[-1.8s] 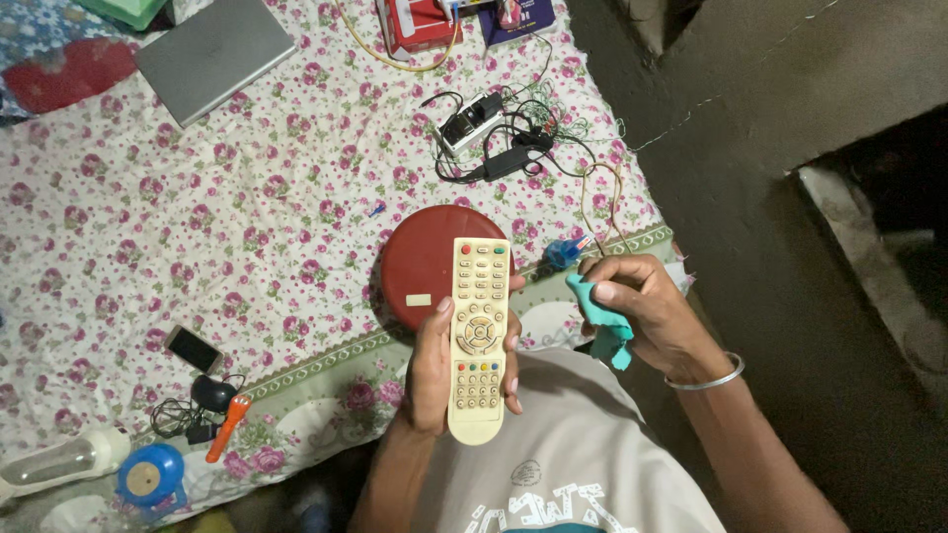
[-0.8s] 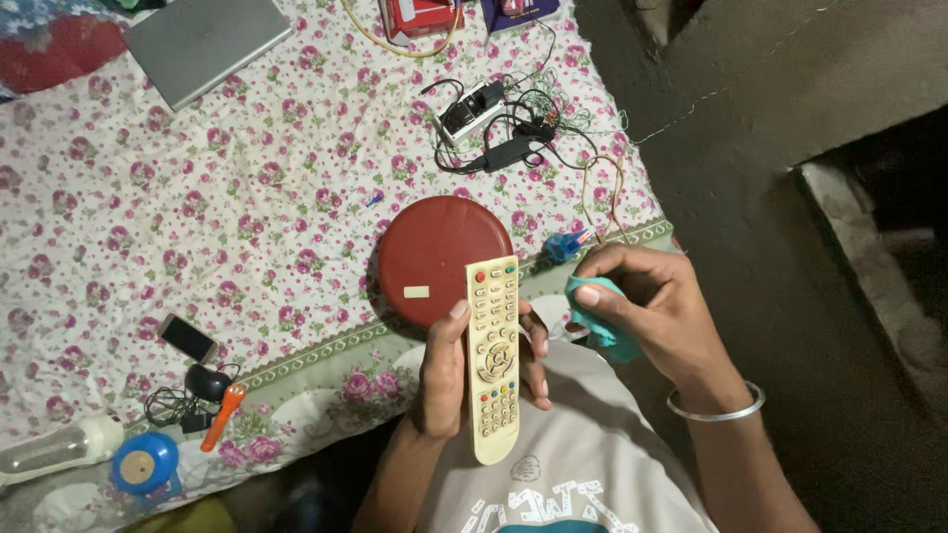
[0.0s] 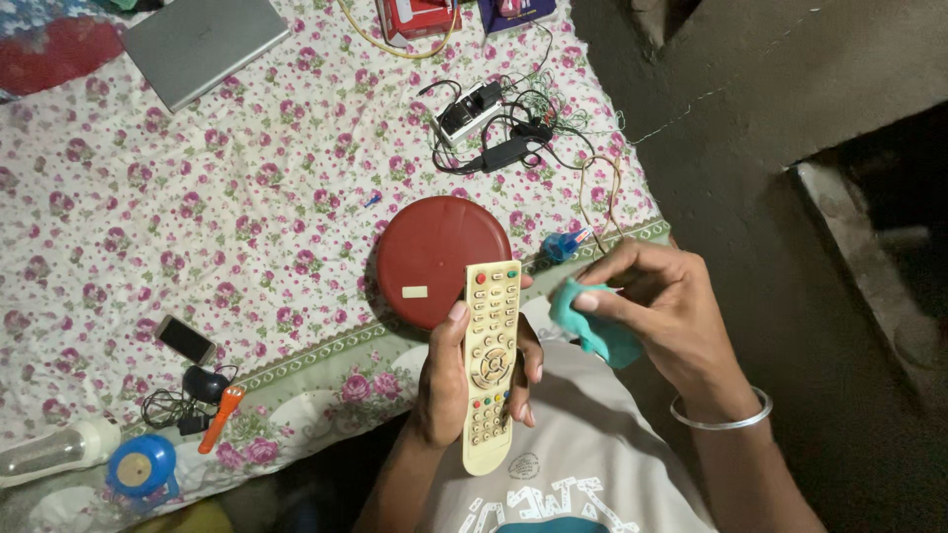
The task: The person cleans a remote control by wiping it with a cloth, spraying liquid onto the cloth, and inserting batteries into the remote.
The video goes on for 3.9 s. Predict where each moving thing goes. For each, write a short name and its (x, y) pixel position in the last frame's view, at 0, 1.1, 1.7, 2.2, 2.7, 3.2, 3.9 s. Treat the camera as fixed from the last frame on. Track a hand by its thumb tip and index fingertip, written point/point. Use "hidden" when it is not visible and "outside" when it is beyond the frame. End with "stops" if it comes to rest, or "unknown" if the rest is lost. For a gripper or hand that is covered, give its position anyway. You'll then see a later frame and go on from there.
cream remote control: (492, 366) (493, 382) (497, 383) (506, 389) (507, 401) (514, 400) (510, 391)
teal cloth: (595, 326) (605, 295) (613, 292) (599, 305) (574, 314) (591, 304) (605, 315)
left hand: (457, 299)/(531, 281) (458, 303)/(545, 303) (468, 305)/(550, 309) (479, 310)/(556, 375) (490, 318)/(544, 402) (504, 315)/(549, 383) (482, 306)/(545, 392)
right hand: (585, 293)/(590, 282) (597, 298)/(607, 276) (602, 279)/(590, 244) (577, 315)/(571, 287) (565, 331)/(559, 300) (566, 331)/(558, 296) (589, 332)/(592, 293)

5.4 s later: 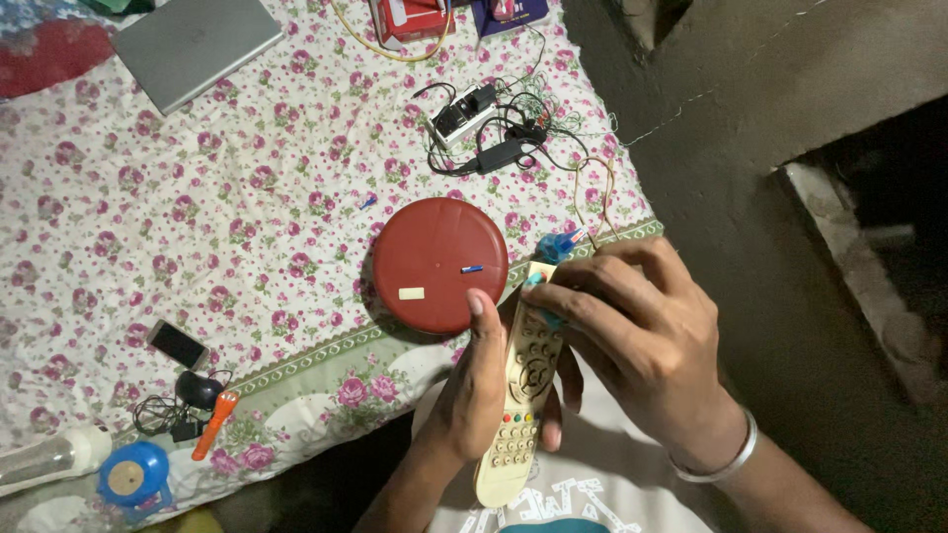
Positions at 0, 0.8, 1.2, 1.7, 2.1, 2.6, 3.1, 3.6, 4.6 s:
cream remote control: (527, 382) (533, 383) (513, 393) (506, 388) (509, 386) (501, 355) (501, 347) (508, 357) (466, 312)
teal cloth: (548, 308) (560, 260) (563, 288) (583, 278) (595, 275) (636, 275) (561, 333) (567, 325) (613, 318)
left hand: (465, 291)/(566, 382) (471, 302)/(573, 315) (437, 292)/(573, 340) (474, 282)/(564, 355) (489, 285)/(567, 349) (458, 255)/(548, 272) (444, 254)/(540, 254) (452, 262)/(544, 256) (392, 236)/(477, 230)
right hand: (552, 330)/(540, 283) (567, 268)/(569, 236) (561, 302)/(554, 273) (579, 289)/(569, 259) (586, 290)/(570, 254) (617, 281)/(610, 249) (547, 344)/(547, 302) (543, 320)/(556, 285) (603, 283)/(571, 269)

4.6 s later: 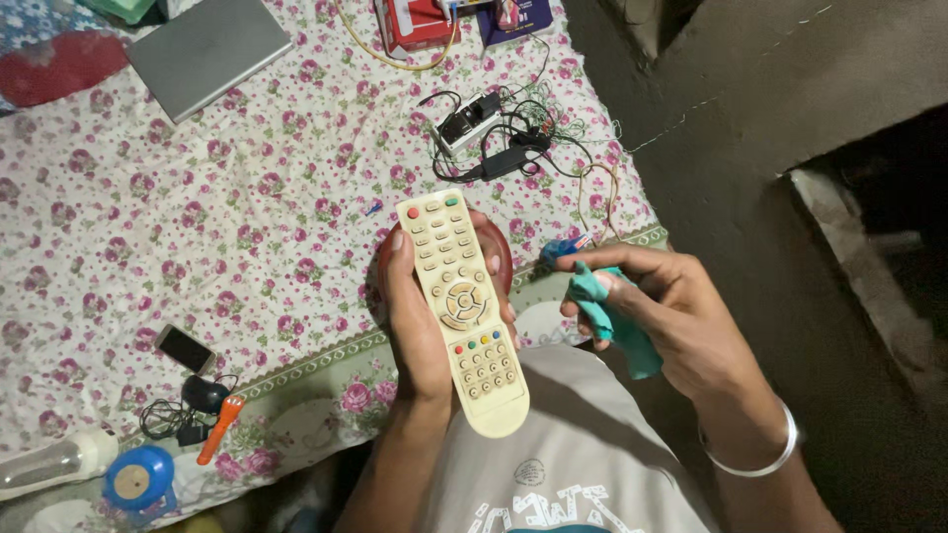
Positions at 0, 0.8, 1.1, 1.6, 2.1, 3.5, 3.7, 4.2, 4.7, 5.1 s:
cream remote control: (464, 308) (489, 301) (491, 300) (491, 297) (479, 294) (440, 286) (460, 295) (460, 303) (485, 316) (426, 292)
teal cloth: (610, 315) (544, 336) (532, 352) (546, 333) (512, 352) (558, 378) (537, 397) (573, 380) (560, 336) (593, 357)
left hand: (392, 233)/(476, 228) (409, 241)/(497, 235) (414, 237)/(499, 228) (415, 240)/(494, 230) (399, 242)/(479, 229) (338, 246)/(425, 218) (359, 253)/(451, 232) (364, 256)/(453, 238) (394, 255)/(489, 230) (352, 226)/(439, 204)
right hand: (600, 281)/(570, 267) (523, 344)/(526, 320) (517, 363)/(517, 332) (523, 347)/(524, 315) (525, 385)/(512, 340) (545, 400)/(536, 358) (540, 405)/(531, 363) (560, 390)/(550, 347) (541, 354)/(530, 311) (576, 363)/(565, 358)

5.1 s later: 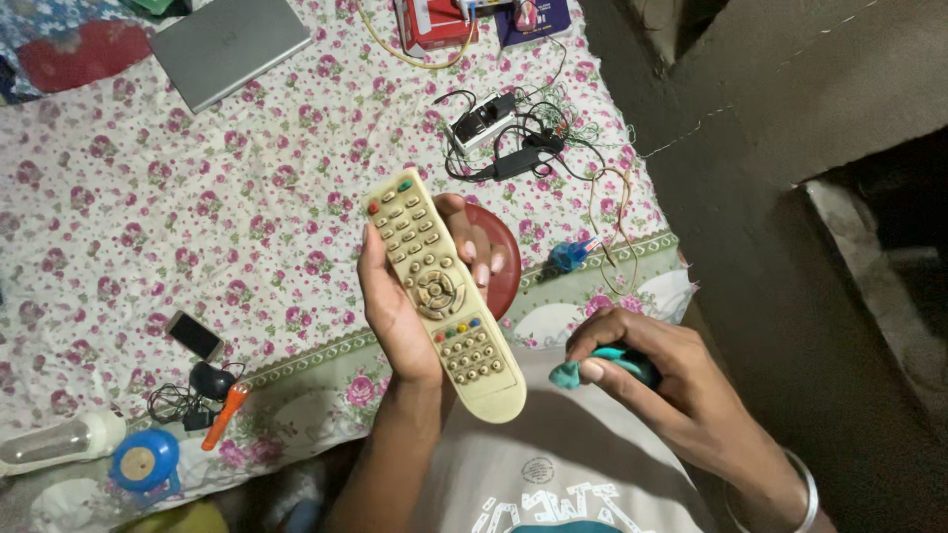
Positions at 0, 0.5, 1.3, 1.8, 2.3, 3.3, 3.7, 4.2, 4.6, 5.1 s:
cream remote control: (438, 293) (480, 295) (473, 261) (513, 274) (537, 290) (530, 312) (529, 308) (507, 348) (478, 338) (490, 350)
teal cloth: (601, 364) (585, 385) (601, 348) (567, 285) (564, 292) (599, 257) (601, 259) (631, 273) (610, 309) (597, 324)
left hand: (368, 225)/(454, 207) (388, 240)/(481, 234) (424, 237)/(490, 222) (472, 262)/(534, 242) (499, 275)/(537, 245) (514, 315)/(544, 282) (509, 325)/(530, 276) (491, 382)/(499, 283) (469, 376)/(499, 294) (490, 384)/(501, 297)
right hand: (584, 369)/(572, 363) (542, 377)/(521, 373) (586, 356)/(570, 330) (545, 274)/(552, 258) (543, 269)/(552, 244) (574, 260)/(570, 233) (561, 264)/(566, 246) (610, 257)/(621, 255) (610, 252)/(599, 290) (608, 337)/(602, 303)

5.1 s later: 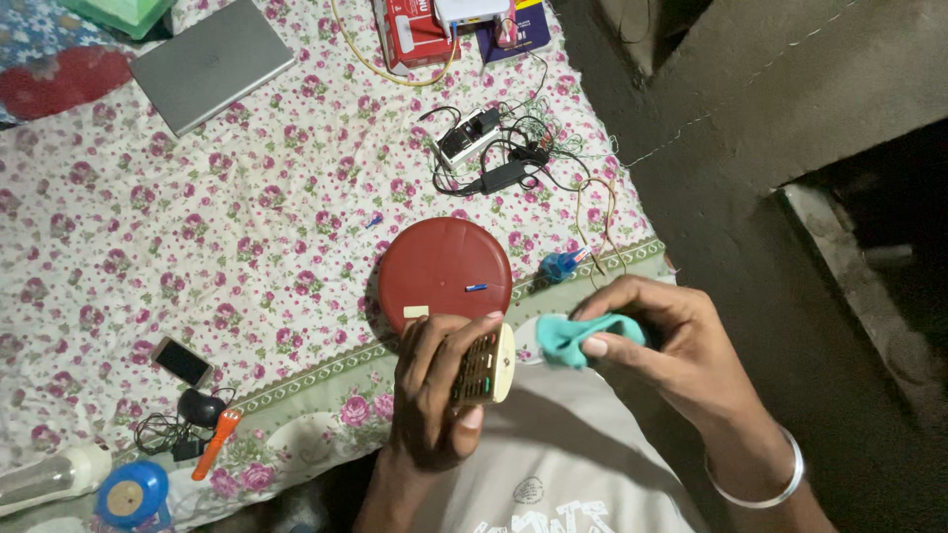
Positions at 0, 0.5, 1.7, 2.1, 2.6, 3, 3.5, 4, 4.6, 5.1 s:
cream remote control: (478, 366) (483, 359) (476, 358) (485, 362) (489, 354) (496, 383) (502, 394) (493, 380) (487, 412) (511, 351)
teal cloth: (584, 336) (570, 357) (519, 338) (526, 344) (535, 323) (563, 266) (590, 336) (589, 395) (717, 449) (670, 359)
left hand: (479, 401)/(488, 313) (482, 387)/(490, 310) (486, 390)/(502, 332) (488, 393)/(506, 334) (488, 392)/(498, 333) (493, 418)/(512, 339) (502, 426)/(510, 331) (490, 413)/(504, 326) (500, 414)/(524, 352) (538, 353)/(539, 285)
right hand: (594, 349)/(588, 316) (589, 383)/(585, 356) (539, 360)/(519, 335) (547, 342)/(527, 324) (553, 330)/(531, 324) (578, 286)/(550, 253) (608, 321)/(595, 301) (615, 382)/(613, 367) (731, 389)/(696, 388) (677, 318)/(642, 333)

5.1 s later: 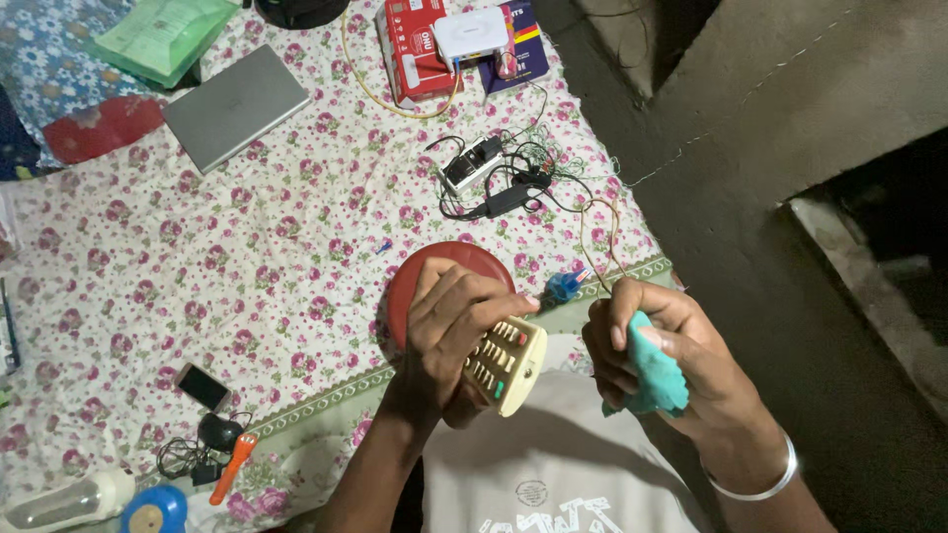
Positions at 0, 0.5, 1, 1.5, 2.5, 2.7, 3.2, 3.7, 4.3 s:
cream remote control: (496, 361) (505, 354) (503, 341) (502, 348) (486, 335) (493, 337) (505, 296) (555, 299) (440, 275)
teal cloth: (653, 370) (631, 368) (575, 364) (571, 318) (554, 312) (612, 273) (583, 284) (543, 242) (518, 270)
left hand: (521, 362)/(524, 299) (496, 367)/(542, 295) (535, 353)/(533, 289) (508, 369)/(532, 295) (488, 354)/(517, 292) (481, 375)/(523, 299) (456, 260)/(520, 251) (507, 257)/(562, 248) (369, 255)/(411, 231)
right hand: (656, 329)/(628, 346) (642, 334)/(626, 354) (550, 346)/(581, 317) (561, 293)/(597, 286) (558, 344)/(551, 336) (596, 264)/(570, 231) (605, 280)/(594, 253) (566, 256)/(537, 227) (523, 257)/(505, 251)

